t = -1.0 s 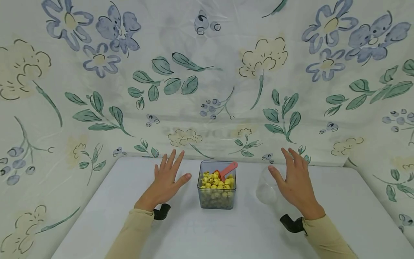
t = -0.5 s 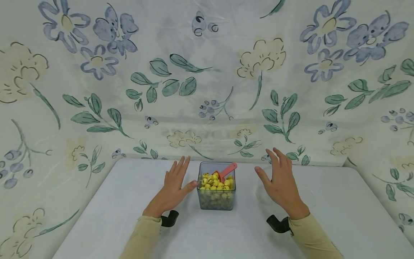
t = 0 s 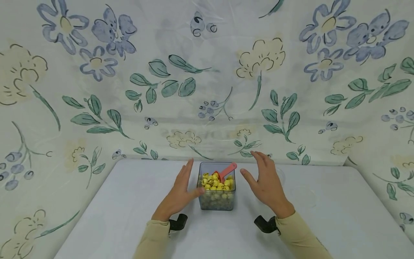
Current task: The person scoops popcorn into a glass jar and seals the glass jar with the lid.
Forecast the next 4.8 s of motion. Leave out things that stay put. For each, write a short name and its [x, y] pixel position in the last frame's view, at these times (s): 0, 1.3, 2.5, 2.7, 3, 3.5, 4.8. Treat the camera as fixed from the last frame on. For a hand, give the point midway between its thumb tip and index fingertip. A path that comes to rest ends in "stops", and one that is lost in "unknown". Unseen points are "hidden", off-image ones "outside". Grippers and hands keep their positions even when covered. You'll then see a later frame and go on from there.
left hand: [188, 172] [198, 179] stops
right hand: [235, 161] [220, 165] [221, 164] [222, 165] [223, 164] [223, 166] [222, 168]

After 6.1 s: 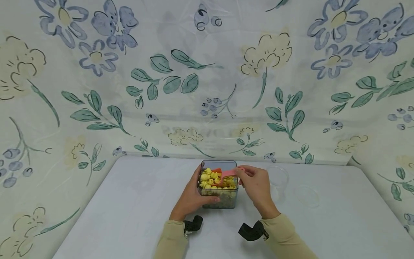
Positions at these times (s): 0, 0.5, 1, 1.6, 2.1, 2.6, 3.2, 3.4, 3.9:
pink plastic scoop: [224, 174] [222, 173] [225, 174] [225, 174] [227, 173] [228, 173] [230, 172] [232, 171] [235, 169]
right hand: [225, 167] [223, 166] [226, 167] [229, 168] [232, 168] [234, 168] [236, 169] [238, 168] [241, 166]

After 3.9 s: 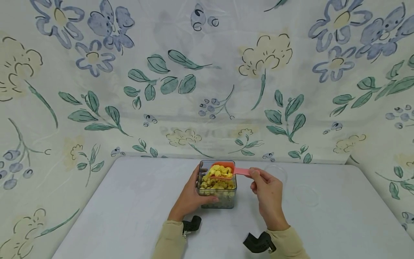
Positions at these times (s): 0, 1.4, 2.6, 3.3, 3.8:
pink plastic scoop: [234, 170] [247, 173] [273, 172] [288, 173] [294, 174]
right hand: [240, 167] [255, 169] [282, 171] [298, 172] [304, 173]

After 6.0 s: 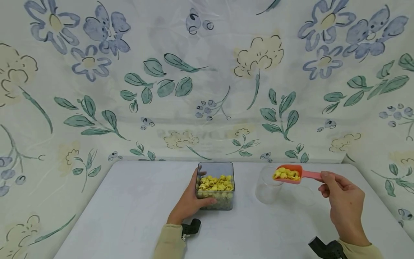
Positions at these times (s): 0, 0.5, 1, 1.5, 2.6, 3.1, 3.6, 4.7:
pink plastic scoop: [299, 174] [300, 173] [301, 172] [289, 166] [257, 163] [247, 164] [241, 166] [231, 168]
right hand: [310, 169] [311, 169] [312, 167] [301, 164] [267, 157] [256, 158] [248, 157] [227, 159]

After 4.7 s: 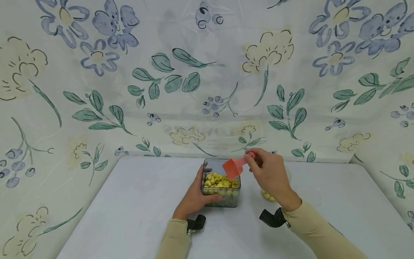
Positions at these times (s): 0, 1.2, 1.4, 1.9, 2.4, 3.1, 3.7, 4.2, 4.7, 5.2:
pink plastic scoop: [238, 165] [232, 170] [232, 170] [231, 172] [227, 175] stops
right hand: [234, 156] [225, 159] [224, 161] stops

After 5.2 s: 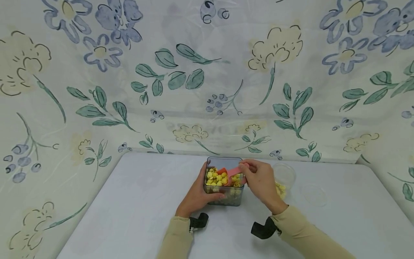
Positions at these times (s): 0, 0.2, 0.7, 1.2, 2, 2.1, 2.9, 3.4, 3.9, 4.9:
pink plastic scoop: [229, 173] [230, 173] [229, 175] [232, 174] [235, 174] [235, 174] [232, 172] [234, 172] [237, 171] [243, 169]
right hand: [228, 163] [230, 163] [230, 165] [236, 164] [239, 166] [239, 167] [236, 166] [238, 168] [242, 167] [249, 165]

